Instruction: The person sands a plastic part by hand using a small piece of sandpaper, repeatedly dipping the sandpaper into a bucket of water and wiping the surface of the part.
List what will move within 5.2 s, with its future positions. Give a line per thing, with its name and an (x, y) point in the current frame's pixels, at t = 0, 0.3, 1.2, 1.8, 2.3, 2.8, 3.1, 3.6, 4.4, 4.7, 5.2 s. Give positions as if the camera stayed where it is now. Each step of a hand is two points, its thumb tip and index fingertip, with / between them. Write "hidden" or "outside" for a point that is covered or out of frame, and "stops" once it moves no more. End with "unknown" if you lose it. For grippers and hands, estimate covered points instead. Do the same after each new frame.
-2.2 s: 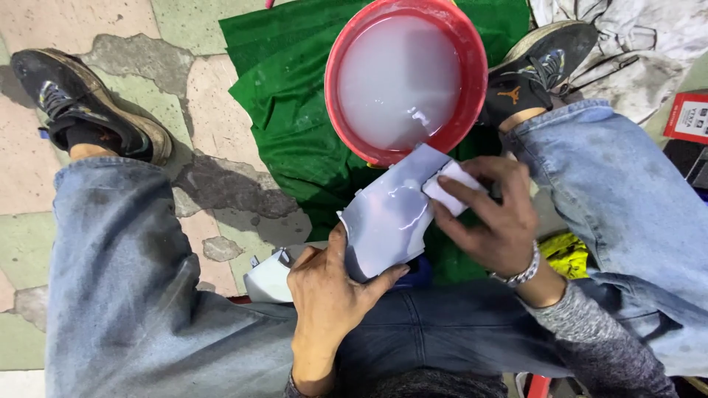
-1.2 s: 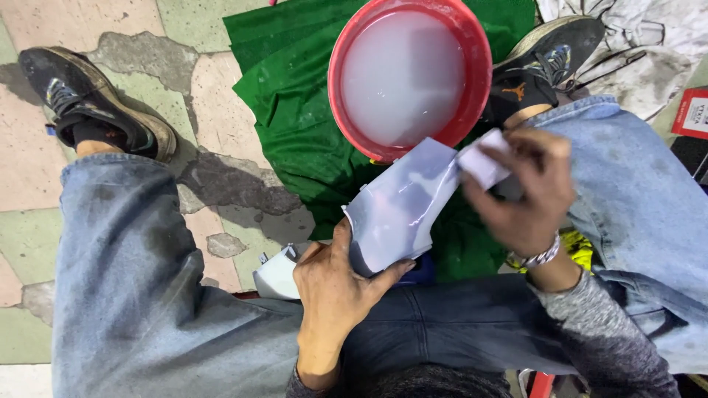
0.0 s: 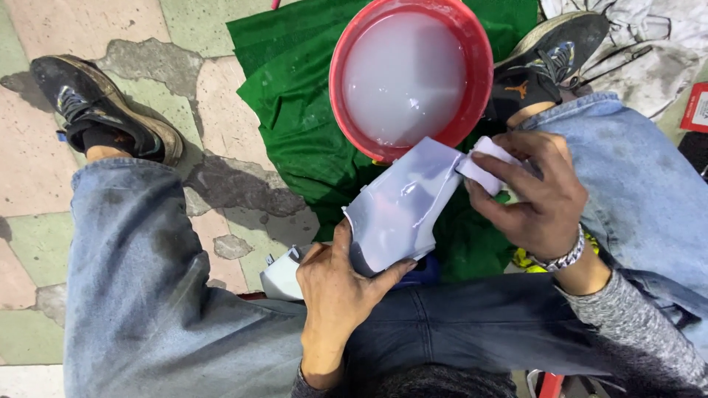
pale blue-grey plastic fairing panel: (388, 219) (389, 219) (389, 220) (389, 219) (388, 222) (390, 222) (390, 221) (392, 217) (393, 202) (386, 232) (455, 220)
small white-backed sandpaper pad: (485, 165) (484, 163) (489, 164) (487, 164) (457, 203) (462, 192) (459, 188) (475, 166) (435, 123) (452, 106) hidden
left hand: (410, 265)/(344, 217) (410, 265)/(345, 218) (410, 265)/(346, 218) (411, 267)/(345, 219) (412, 267)/(349, 218) (412, 268)/(348, 218) (411, 265)/(346, 218) (420, 265)/(357, 216) (426, 236)/(364, 192) (428, 276)/(337, 202) (569, 292)/(368, 161)
right hand: (468, 173)/(477, 157) (467, 170)/(476, 154) (468, 175)/(482, 153) (467, 174)/(478, 153) (441, 225)/(445, 197) (446, 218)/(450, 187) (444, 212)/(450, 181) (459, 178)/(465, 156) (428, 150)/(430, 113) (435, 132)/(435, 87) unknown

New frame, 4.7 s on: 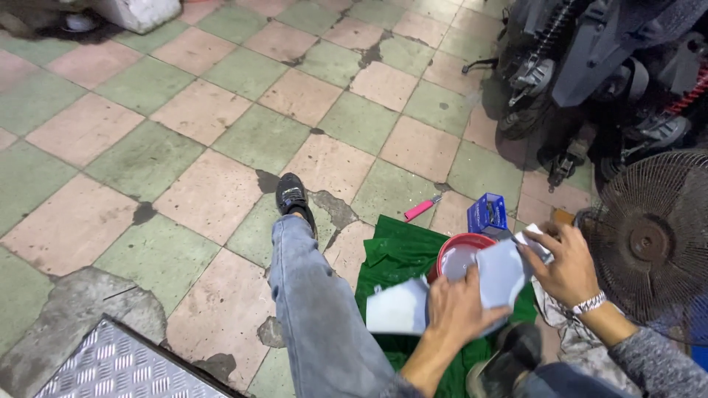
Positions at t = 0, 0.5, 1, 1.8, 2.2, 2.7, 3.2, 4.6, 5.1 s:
pale blue-grey plastic fairing panel: (494, 279) (553, 226) (546, 238) (548, 250) (547, 248) (528, 238) (526, 234) (449, 268) (437, 291)
small white-backed sandpaper pad: (532, 240) (589, 194) (610, 196) (577, 217) (596, 206) (552, 227) (591, 210) (554, 255) (534, 271)
left hand: (511, 311)/(472, 261) (582, 257)/(535, 207) (565, 271)/(526, 231) (566, 278)/(531, 236) (566, 275)/(530, 237) (551, 269)/(513, 225) (543, 263)/(502, 225) (449, 277)/(421, 241) (438, 270)/(429, 267)
right hand: (523, 248)/(527, 233) (575, 204)/(586, 189) (598, 202)/(605, 195) (564, 226)/(570, 216) (581, 209)/(591, 200) (542, 237)/(544, 227) (577, 215)/(584, 206) (543, 257)/(549, 248) (525, 276)/(527, 264)

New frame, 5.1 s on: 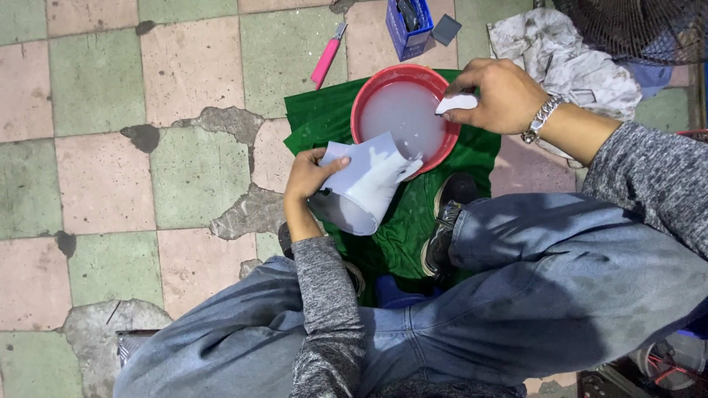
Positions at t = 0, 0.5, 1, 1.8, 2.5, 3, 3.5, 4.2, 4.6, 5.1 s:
pale blue-grey plastic fairing panel: (361, 182) (358, 185) (351, 176) (332, 165) (334, 172) (373, 180) (385, 209) (370, 193) (373, 186) (376, 184)
small white-backed sandpaper pad: (457, 104) (456, 108) (445, 127) (432, 126) (406, 108) (391, 115) (390, 139) (406, 124) (404, 129) (402, 132)
left hand: (348, 161)/(344, 157) (342, 151)/(344, 158) (334, 149)/(330, 156) (311, 146)/(306, 150) (313, 158)/(303, 147) (355, 181)/(341, 168) (407, 227)/(330, 183) (396, 224)/(326, 181) (407, 219)/(328, 176) (408, 218)/(332, 176)
right hand: (447, 118)/(447, 97) (446, 123)/(446, 99) (440, 140)/(438, 122) (428, 138)/(430, 118) (398, 106)/(413, 99) (387, 119)/(395, 113) (387, 135)/(395, 132) (398, 132)/(410, 123) (396, 138)/(408, 128) (394, 139)/(407, 130)

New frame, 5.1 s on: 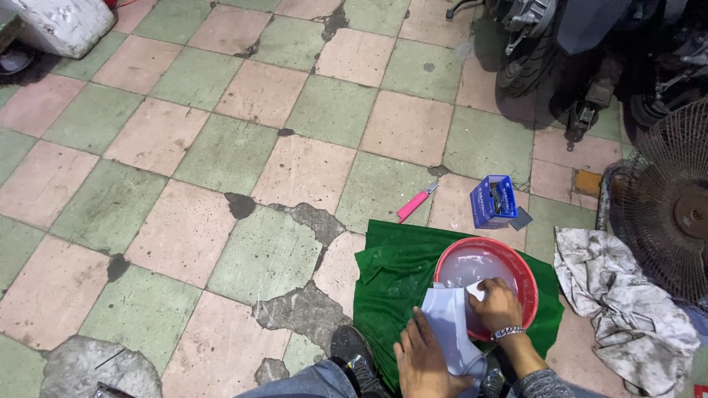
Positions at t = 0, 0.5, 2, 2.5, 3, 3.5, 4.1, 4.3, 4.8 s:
left hand: (476, 383)/(413, 310) (475, 381)/(413, 310) (476, 381)/(413, 309) (474, 382)/(413, 309) (477, 379)/(414, 310) (475, 377)/(413, 310) (477, 378)/(413, 310) (477, 378)/(414, 310) (459, 344)/(418, 305)

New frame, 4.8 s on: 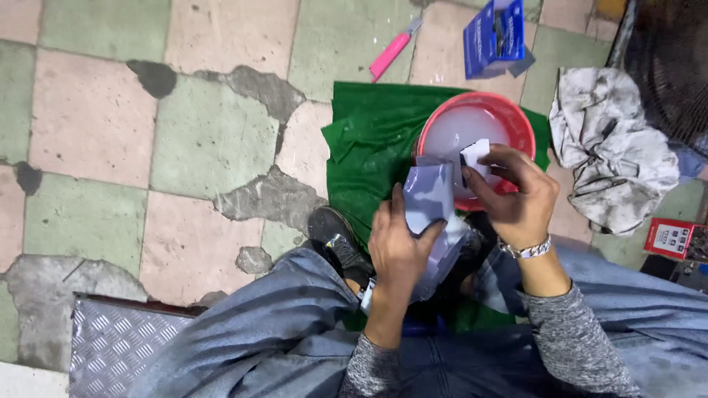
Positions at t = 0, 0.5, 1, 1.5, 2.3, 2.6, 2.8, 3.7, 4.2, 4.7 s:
small white-backed sandpaper pad: (477, 157) (455, 182) (448, 192) (445, 190) (441, 186) (444, 170) (443, 175) (448, 163) (439, 177) (436, 176)
left hand: (443, 223)/(396, 185) (441, 224)/(402, 171) (438, 222)/(404, 170) stops
right hand: (466, 170)/(483, 160) (445, 191)/(461, 177) (439, 200)/(449, 184) (438, 201)/(444, 181) (434, 201)/(442, 180) (435, 185)/(445, 161) (433, 190)/(444, 167) (444, 182)/(447, 156) (448, 198)/(435, 178) (443, 200)/(430, 181)

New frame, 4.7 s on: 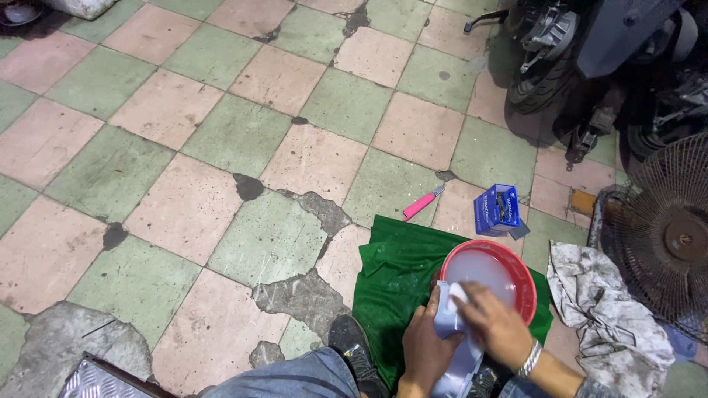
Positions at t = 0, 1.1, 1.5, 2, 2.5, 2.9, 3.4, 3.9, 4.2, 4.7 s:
pale blue-grey plastic fairing panel: (450, 325) (454, 324) (454, 323) (453, 326) (451, 329) (446, 328) (445, 323) (459, 362) stops
small white-backed sandpaper pad: (457, 294) (476, 278) (475, 279) (474, 287) (469, 300) (469, 299) (471, 299) (456, 300) (452, 299) (447, 304)
left hand: (465, 336)/(435, 286) (464, 337)/(436, 288) (465, 338)/(436, 288) (465, 337)/(436, 287) (464, 337)/(437, 286) (463, 336)/(435, 285) (465, 335)/(436, 286) (455, 314)/(452, 299) (453, 309)/(446, 295) (449, 309)/(436, 297)
right hand: (462, 317)/(452, 296) (474, 295)/(476, 272) (469, 298)/(473, 272) (469, 303)/(467, 281) (462, 313)/(471, 298) (460, 308)/(471, 295) (462, 307)/(474, 294) (460, 307)/(462, 297) (462, 304)/(460, 295) (455, 310)/(449, 295)

